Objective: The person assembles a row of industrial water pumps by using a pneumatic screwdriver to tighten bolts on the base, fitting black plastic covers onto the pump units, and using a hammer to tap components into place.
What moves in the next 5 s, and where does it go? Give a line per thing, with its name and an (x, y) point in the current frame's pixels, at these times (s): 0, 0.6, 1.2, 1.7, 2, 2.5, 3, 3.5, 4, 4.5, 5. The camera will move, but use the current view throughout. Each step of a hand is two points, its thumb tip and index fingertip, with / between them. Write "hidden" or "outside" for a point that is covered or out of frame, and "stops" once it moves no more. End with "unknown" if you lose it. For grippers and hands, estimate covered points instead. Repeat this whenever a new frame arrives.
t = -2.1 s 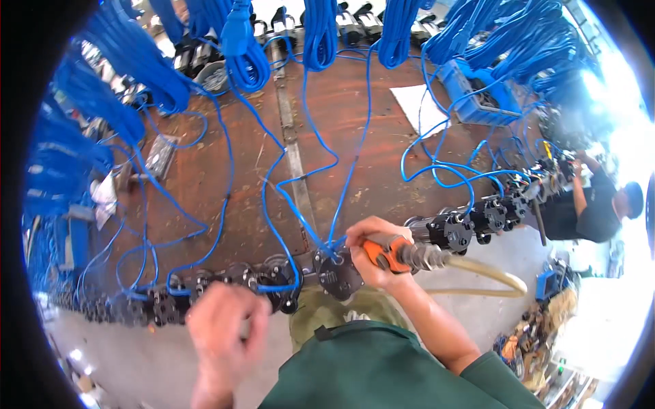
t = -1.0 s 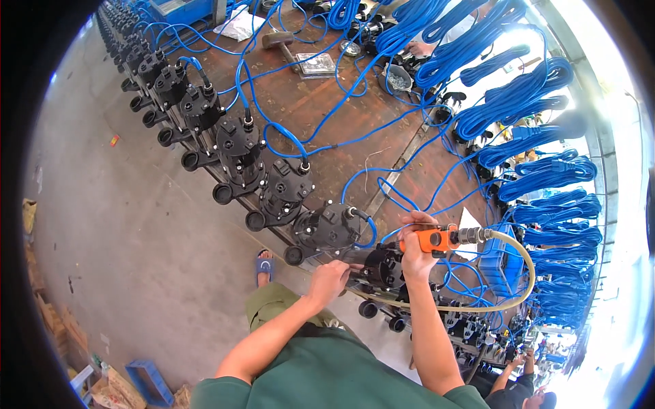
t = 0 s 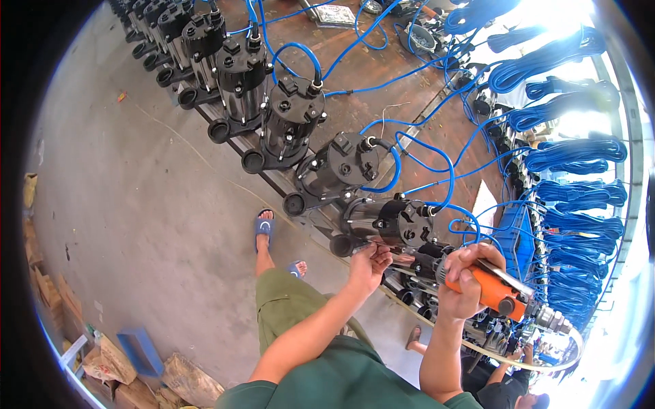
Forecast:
orange pneumatic screwdriver: (491, 289) (473, 265) (492, 300) (462, 283) (506, 328) (502, 341) (522, 311) (499, 292) (506, 287) (494, 290) (531, 301)
left hand: (372, 243)/(377, 244) (365, 244)/(371, 245) (376, 258)/(377, 252) (375, 258)/(374, 254) (424, 257)/(426, 250) (400, 237)/(405, 246) (401, 246)/(400, 252) (397, 247)/(398, 251) (405, 253)/(403, 256) (397, 242)/(397, 246) (378, 238)/(379, 238)
right hand: (464, 272)/(484, 243) (438, 250)/(449, 235) (465, 282)/(479, 261) (440, 268)/(448, 257) (491, 305)/(505, 292) (489, 319)/(497, 315) (506, 289)/(510, 289) (483, 263)/(487, 263) (491, 266)/(497, 266) (477, 264)/(485, 261) (511, 277)/(517, 274)

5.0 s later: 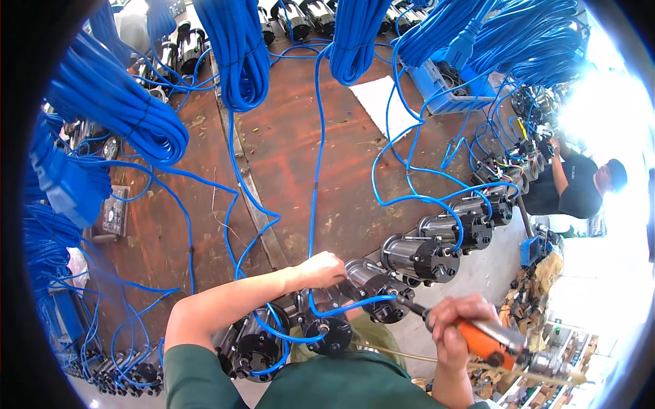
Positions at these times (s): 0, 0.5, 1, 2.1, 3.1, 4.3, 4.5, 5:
orange pneumatic screwdriver: (485, 342) (422, 326) (491, 349) (482, 310) (458, 297) (403, 284) (487, 282) (419, 257)
left hand: (340, 281)/(341, 276) (342, 281)/(339, 277) (297, 232)/(295, 228) (381, 275)/(383, 273) (387, 283)/(347, 303) (392, 282)/(349, 277) (382, 286)/(341, 292) (405, 281)/(387, 273)
right hand: (445, 326)/(456, 304) (379, 309)/(379, 300) (443, 339)/(454, 321) (460, 314)/(456, 293) (426, 307)/(421, 297) (374, 295)/(364, 285) (437, 293)/(439, 278) (400, 275)/(395, 269)

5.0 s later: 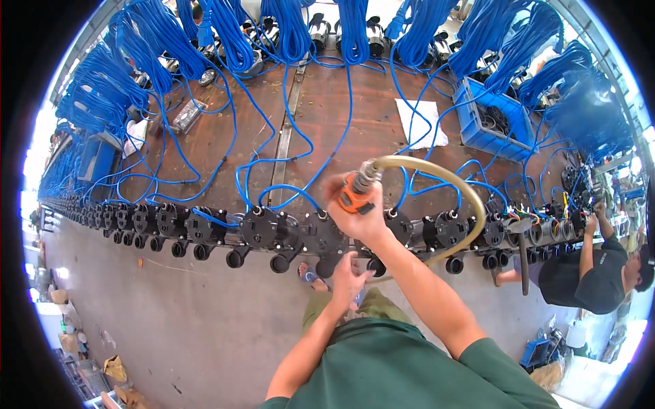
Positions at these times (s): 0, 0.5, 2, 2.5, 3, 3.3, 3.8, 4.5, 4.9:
orange pneumatic screwdriver: (356, 192) (418, 247) (499, 274) (462, 226) (446, 220) (446, 211) (451, 227) (465, 211) (451, 212)
left hand: (371, 272)/(358, 256) (365, 256)/(361, 249) (371, 223)/(383, 229) (372, 229)/(378, 233) (379, 232)/(381, 231) (381, 230)/(384, 231) (381, 237)/(387, 237) stops
right hand: (334, 202)/(328, 187) (385, 242)/(377, 223) (470, 255)/(480, 246) (430, 206)/(443, 200) (418, 204)/(423, 195) (418, 198)/(428, 186) (421, 209)/(433, 197) (439, 203)/(456, 185) (423, 203)/(434, 189)

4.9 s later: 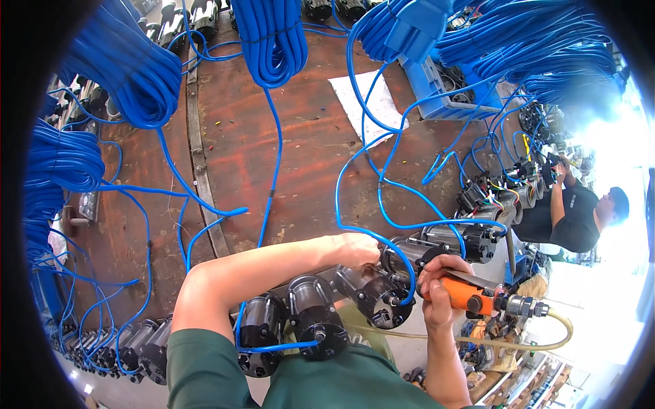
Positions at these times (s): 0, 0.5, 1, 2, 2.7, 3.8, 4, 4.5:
orange pneumatic screwdriver: (469, 294) (458, 299) (496, 340) (401, 289) (406, 277) (411, 281) (402, 280) (420, 305)
left hand: (363, 269)/(365, 267) (342, 266)/(348, 260) (335, 278)/(336, 274) (308, 244)/(301, 239) (367, 319)/(361, 320) (363, 290)/(347, 262) (363, 292)/(345, 263) (396, 299)/(382, 291)
right hand: (433, 283)/(442, 258) (424, 284)/(431, 267) (451, 324)/(471, 291) (362, 293)/(361, 274) (371, 285)/(365, 267) (373, 289)/(366, 280) (366, 291)/(357, 281) (381, 315)/(371, 298)

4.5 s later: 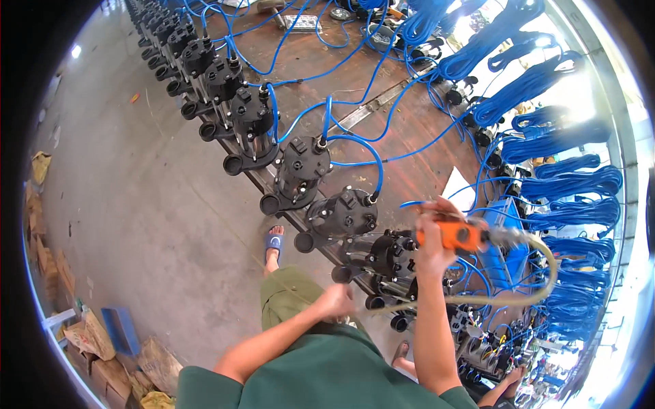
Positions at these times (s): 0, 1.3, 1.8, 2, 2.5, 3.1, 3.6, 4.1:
orange pneumatic screwdriver: (454, 235) (459, 295) (435, 284) (467, 280) (450, 246) (465, 291) (452, 249) (460, 251)
left hand: (352, 307)/(348, 292) (363, 270)/(370, 271) (370, 282)/(344, 255) (370, 267)/(350, 243) (367, 280)/(359, 265) (371, 284)/(363, 274) (367, 270)/(357, 223) (377, 280)/(376, 235)
right hand: (428, 222)/(438, 203) (431, 283)/(441, 270) (415, 273)/(422, 258) (446, 261)/(454, 249) (437, 241)/(444, 231) (446, 270)/(455, 260) (434, 241)/(441, 231) (435, 232)/(449, 221)

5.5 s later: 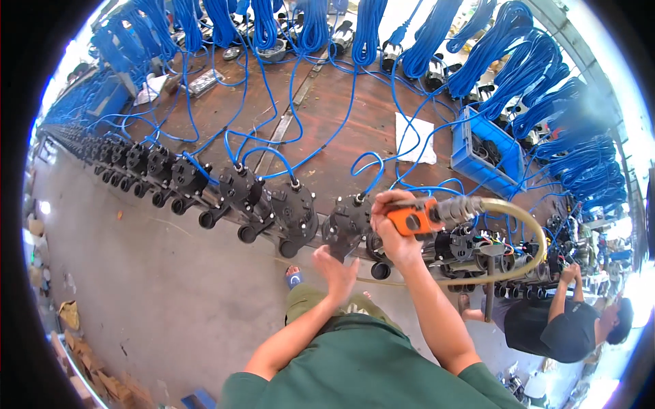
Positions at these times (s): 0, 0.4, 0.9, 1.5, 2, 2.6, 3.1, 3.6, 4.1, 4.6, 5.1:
orange pneumatic screwdriver: (413, 218) (405, 215) (450, 233) (495, 233) (465, 199) (461, 207) (466, 237) (447, 239) (495, 241) (485, 266) (500, 231)
left hand: (356, 258)/(329, 243) (373, 265)/(364, 252) (375, 255)/(374, 250) (376, 255)/(371, 247) (423, 254)/(404, 210) (421, 252)/(405, 214) (383, 262)/(367, 245) (377, 256)/(375, 251) (375, 249)/(376, 242) (386, 218)/(385, 216) (383, 238)/(382, 236)
right hand: (376, 217)/(378, 202) (373, 222)/(372, 209) (413, 229)/(416, 207) (453, 224)/(462, 202) (439, 196)/(443, 174) (428, 200)/(433, 181) (433, 232)/(440, 208) (413, 236)/(415, 219) (457, 228)/(465, 205) (455, 243)/(467, 231) (472, 221)/(485, 220)

